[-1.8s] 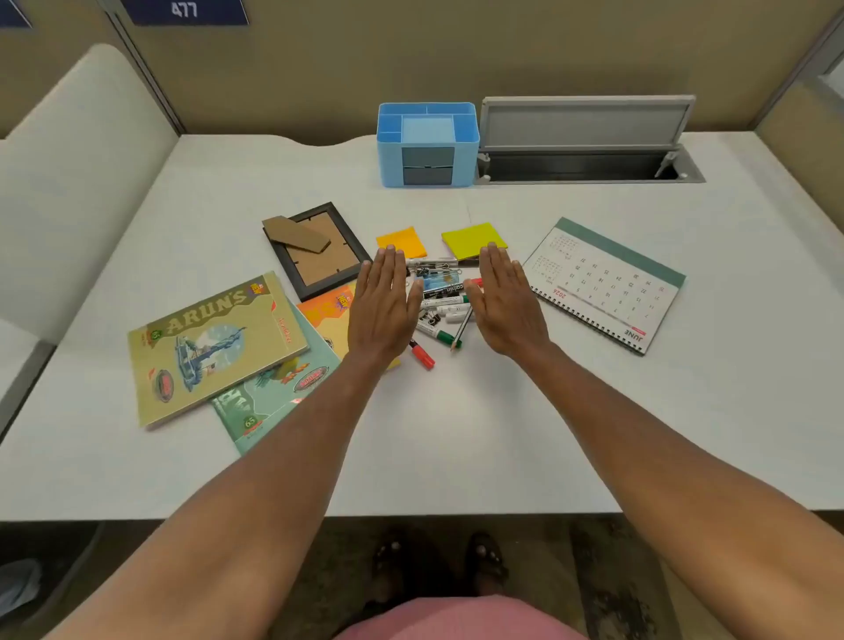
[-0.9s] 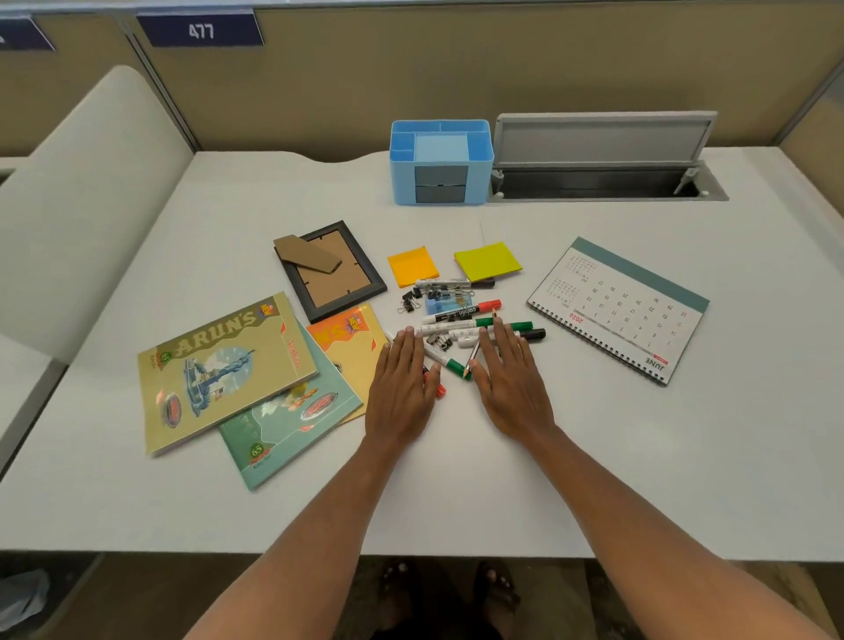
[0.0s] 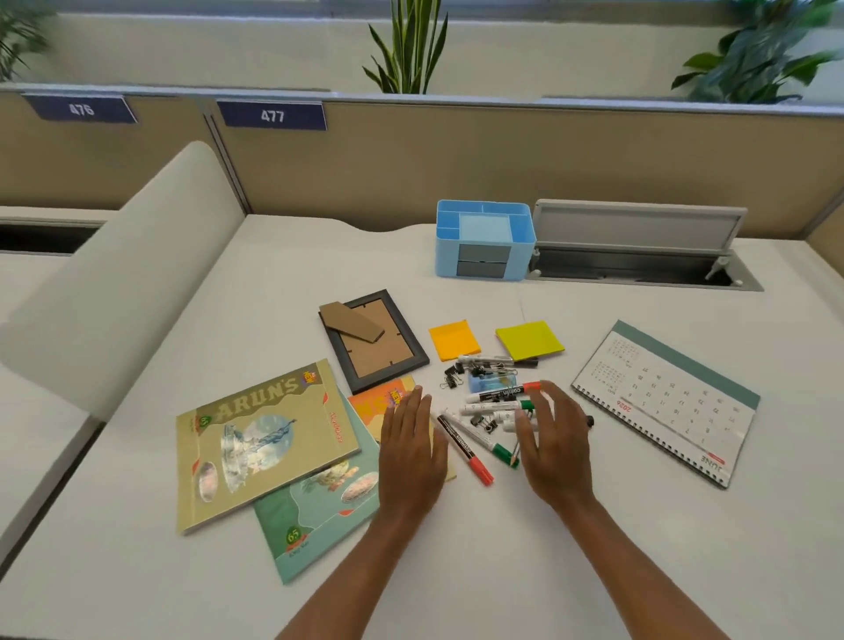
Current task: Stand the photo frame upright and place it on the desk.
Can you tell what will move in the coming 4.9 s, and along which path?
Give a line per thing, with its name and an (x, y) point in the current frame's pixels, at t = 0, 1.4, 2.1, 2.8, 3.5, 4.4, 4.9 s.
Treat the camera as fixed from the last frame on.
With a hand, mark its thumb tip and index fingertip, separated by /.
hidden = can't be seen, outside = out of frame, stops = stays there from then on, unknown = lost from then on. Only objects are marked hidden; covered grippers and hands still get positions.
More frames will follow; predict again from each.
dark wooden photo frame: (376, 340) (376, 322) (375, 292) (365, 278) (356, 258) stops
left hand: (436, 427)/(428, 396) (356, 345)/(349, 334) (314, 306)/(319, 301) (326, 288)/(325, 273) (319, 271)/(328, 258) (316, 268)/(327, 264) (325, 285)/(323, 282)
right hand: (525, 410)/(529, 391) (411, 337)/(413, 318) (405, 292)/(398, 284) (397, 262)/(391, 262) (379, 221)/(378, 223) (384, 252)/(381, 252) (389, 275)/(387, 270)

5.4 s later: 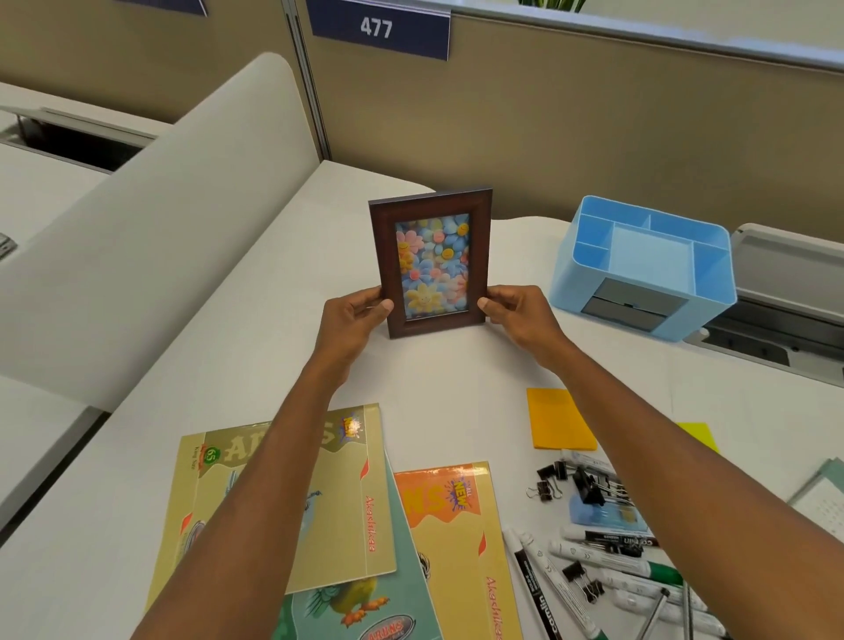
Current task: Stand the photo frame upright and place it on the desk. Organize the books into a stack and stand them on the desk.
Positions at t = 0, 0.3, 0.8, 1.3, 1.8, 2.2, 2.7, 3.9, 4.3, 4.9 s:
olive Statue of Liberty notebook: (280, 508) (280, 508) (280, 508) (280, 508) (280, 508) (280, 508) (280, 508) (287, 529) (296, 528) (301, 502)
teal green notebook: (365, 600) (365, 600) (365, 600) (365, 600) (365, 600) (365, 600) (365, 600) (356, 602) (381, 593) (409, 525)
left hand: (391, 304)/(381, 288) (390, 302)/(383, 289) (372, 338)/(362, 319) (414, 428)/(411, 409) (366, 559)/(360, 514) (383, 588)/(353, 510) (377, 580)/(343, 520) (291, 489)/(251, 449) (270, 464)/(229, 458) (226, 451)/(245, 466)
right hand: (480, 299)/(477, 289) (481, 302)/(479, 290) (544, 315)/(535, 307) (504, 438)/(495, 432) (398, 601)/(418, 549) (402, 586)/(427, 545) outside/(422, 510) (363, 602)/(422, 532) (389, 553)/(414, 562) (394, 531)/(390, 496)

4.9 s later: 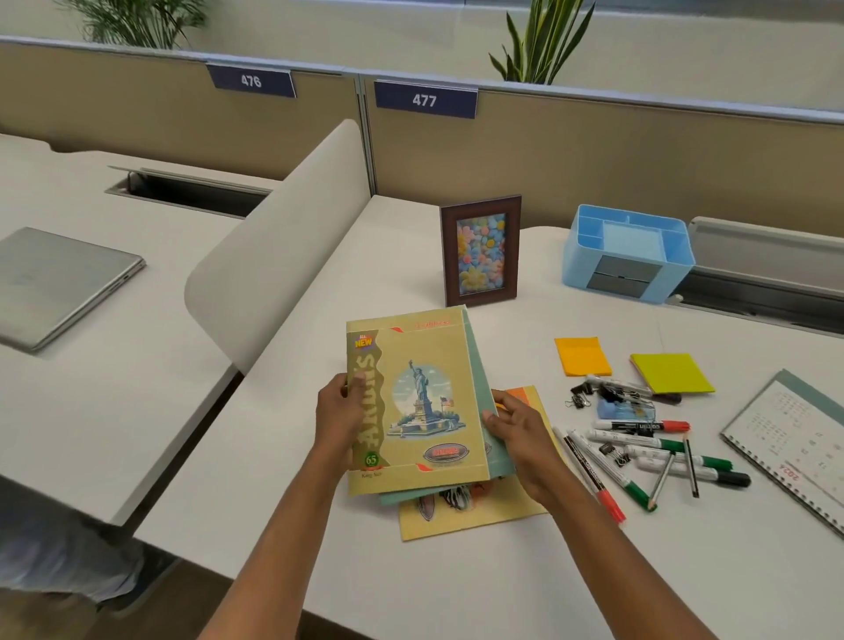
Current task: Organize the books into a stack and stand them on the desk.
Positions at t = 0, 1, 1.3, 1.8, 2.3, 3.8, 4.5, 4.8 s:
olive Statue of Liberty notebook: (414, 400) (441, 386) (489, 325) (518, 309) (524, 293) (525, 293) hidden hidden
yellow and orange notebook: (477, 491) (477, 491) (477, 491) (478, 468) (448, 442) (461, 311) stops
left hand: (360, 369)/(369, 382) (386, 369)/(393, 346) (371, 354)/(381, 348) (465, 446)/(453, 392) (430, 411)/(432, 405) (420, 339)/(418, 326) (397, 334)/(402, 318) (399, 342)/(397, 323)
right hand: (482, 411)/(475, 394) (480, 388)/(474, 375) (526, 332)/(519, 323) (554, 314)/(547, 309) (561, 295)/(555, 290) (523, 321)/(499, 323) (493, 343)/(492, 320) (495, 353)/(491, 332)

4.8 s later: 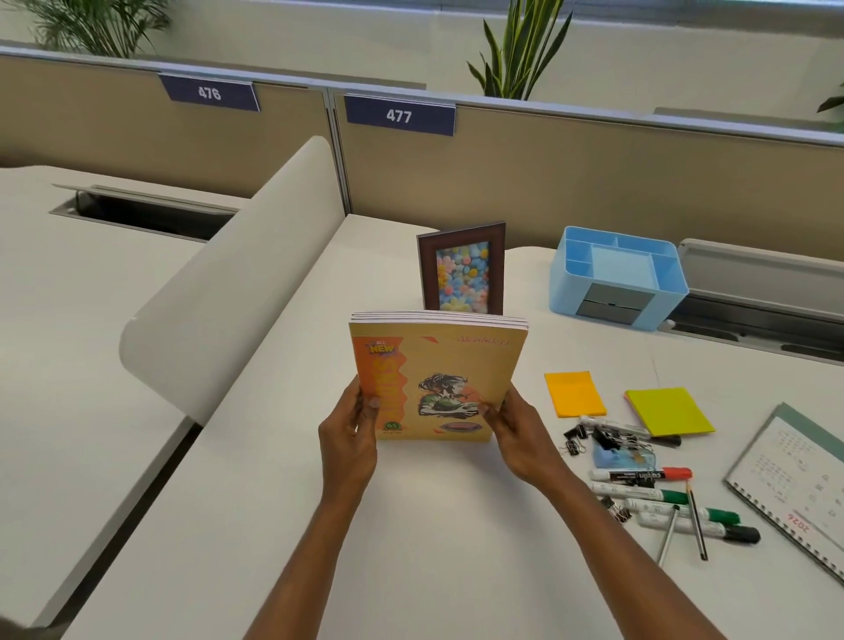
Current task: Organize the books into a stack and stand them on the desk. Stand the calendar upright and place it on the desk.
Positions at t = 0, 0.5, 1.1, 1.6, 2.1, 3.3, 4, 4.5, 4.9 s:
yellow and orange notebook: (438, 380) (435, 380) (398, 368) (336, 393) (335, 383) (327, 379) (332, 365) stops
spiral desk calendar: (794, 482) (794, 482) (794, 482) (794, 482) (794, 482) (794, 482) (794, 482) (794, 482) (800, 509)
left hand: (374, 396)/(371, 371) (369, 398)/(370, 376) (332, 374)/(321, 361) (287, 370)/(283, 369) (286, 362)/(283, 363) (276, 354)/(274, 358) (479, 415)/(492, 411) (738, 483)/(753, 466) (769, 482)/(751, 468)
right hand: (482, 402)/(477, 377) (481, 398)/(479, 372) (451, 396)/(449, 372) (378, 404)/(384, 400) (387, 398)/(384, 392) (377, 397)/(375, 391) (540, 427)/(531, 421) outside/(840, 472) outside

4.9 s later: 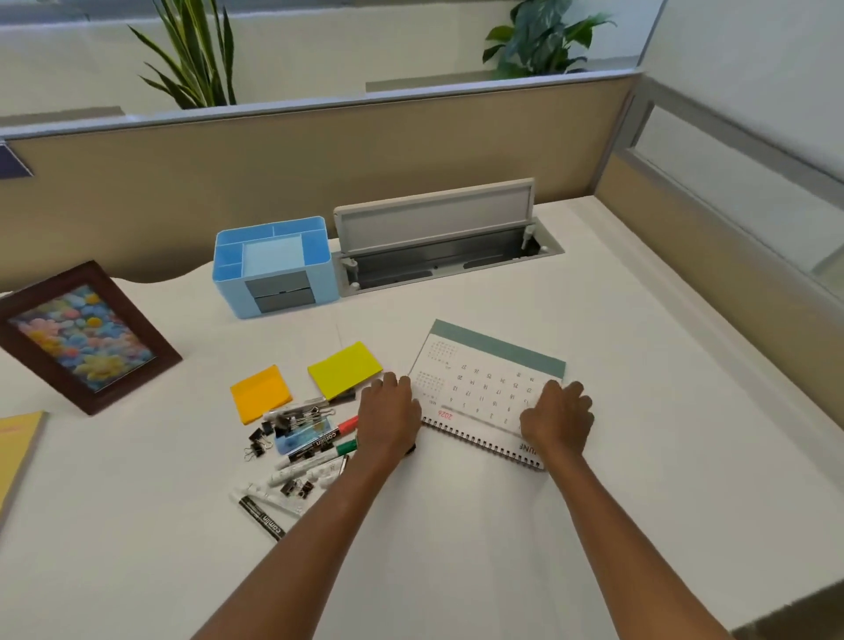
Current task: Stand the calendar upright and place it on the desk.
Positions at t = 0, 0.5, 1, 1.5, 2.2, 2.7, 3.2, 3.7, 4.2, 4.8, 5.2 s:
spiral desk calendar: (485, 392) (482, 388) (480, 372) (491, 311) (491, 302) (491, 308) (522, 280) (527, 273) (526, 275) (532, 269) (532, 269)
left hand: (412, 395)/(405, 389) (414, 391)/(408, 375) (404, 304)/(388, 295) (419, 276)/(419, 272) (421, 295)/(425, 292) (417, 308)/(424, 306) (449, 279)/(455, 274) (451, 277)/(459, 274) (457, 275)/(456, 266) (369, 336)/(374, 313) (250, 408)/(256, 381)
right hand: (539, 413)/(545, 403) (533, 420)/(549, 421) (572, 315)/(568, 355) (548, 311)/(557, 296) (528, 323)/(532, 308) (529, 328)/(534, 312) (555, 302)/(559, 288) (559, 299)/(568, 284) (565, 299)/(575, 292) (500, 359)/(497, 350) (384, 379)/(386, 355)

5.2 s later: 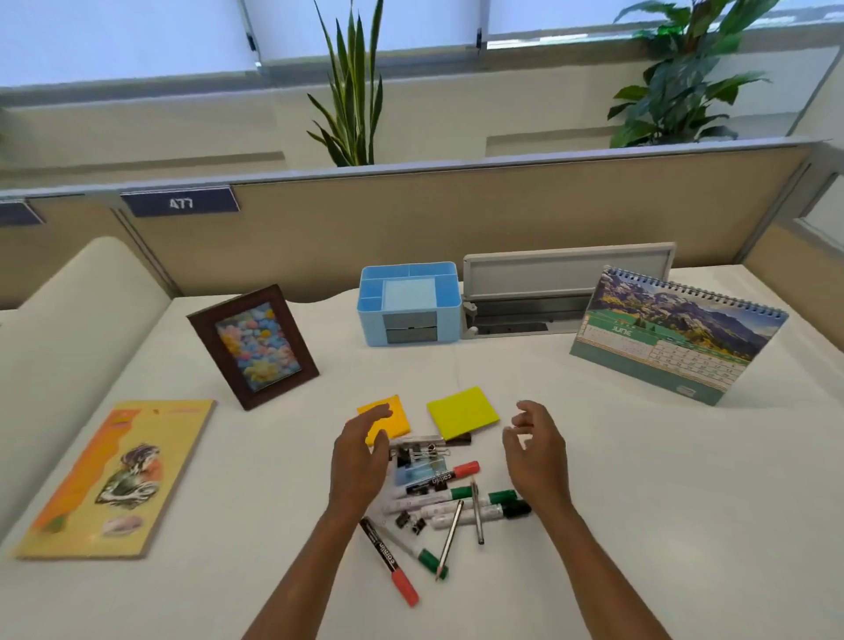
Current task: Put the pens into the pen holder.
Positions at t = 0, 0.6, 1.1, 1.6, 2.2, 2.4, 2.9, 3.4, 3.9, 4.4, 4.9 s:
red-capped marker: (439, 479) (430, 482) (455, 438) (470, 394) (453, 394) (447, 391) (457, 378) (457, 367) (448, 276) (400, 247) (399, 259)
black-capped marker: (433, 441) (433, 441) (440, 438) (446, 435) (378, 358) (366, 275) (394, 244) (405, 262) stops
left hand: (381, 434)/(390, 410) (391, 452)/(399, 441) (438, 434)/(437, 418) (431, 430)/(449, 402) (378, 343)/(380, 306) (365, 263)/(361, 235) (396, 236)/(392, 210) (404, 252)/(405, 247) (379, 249)/(378, 238) (453, 432)/(452, 417) (450, 441)/(457, 458)
right hand: (509, 431)/(513, 407) (473, 470)/(460, 457) (472, 428)/(469, 420) (482, 381)/(481, 371) (471, 374)/(477, 360) (461, 375)/(465, 361) (474, 371)/(479, 356) (479, 358)/(483, 347) (474, 261)/(478, 252) (409, 238)/(410, 232) (404, 260)/(403, 259)

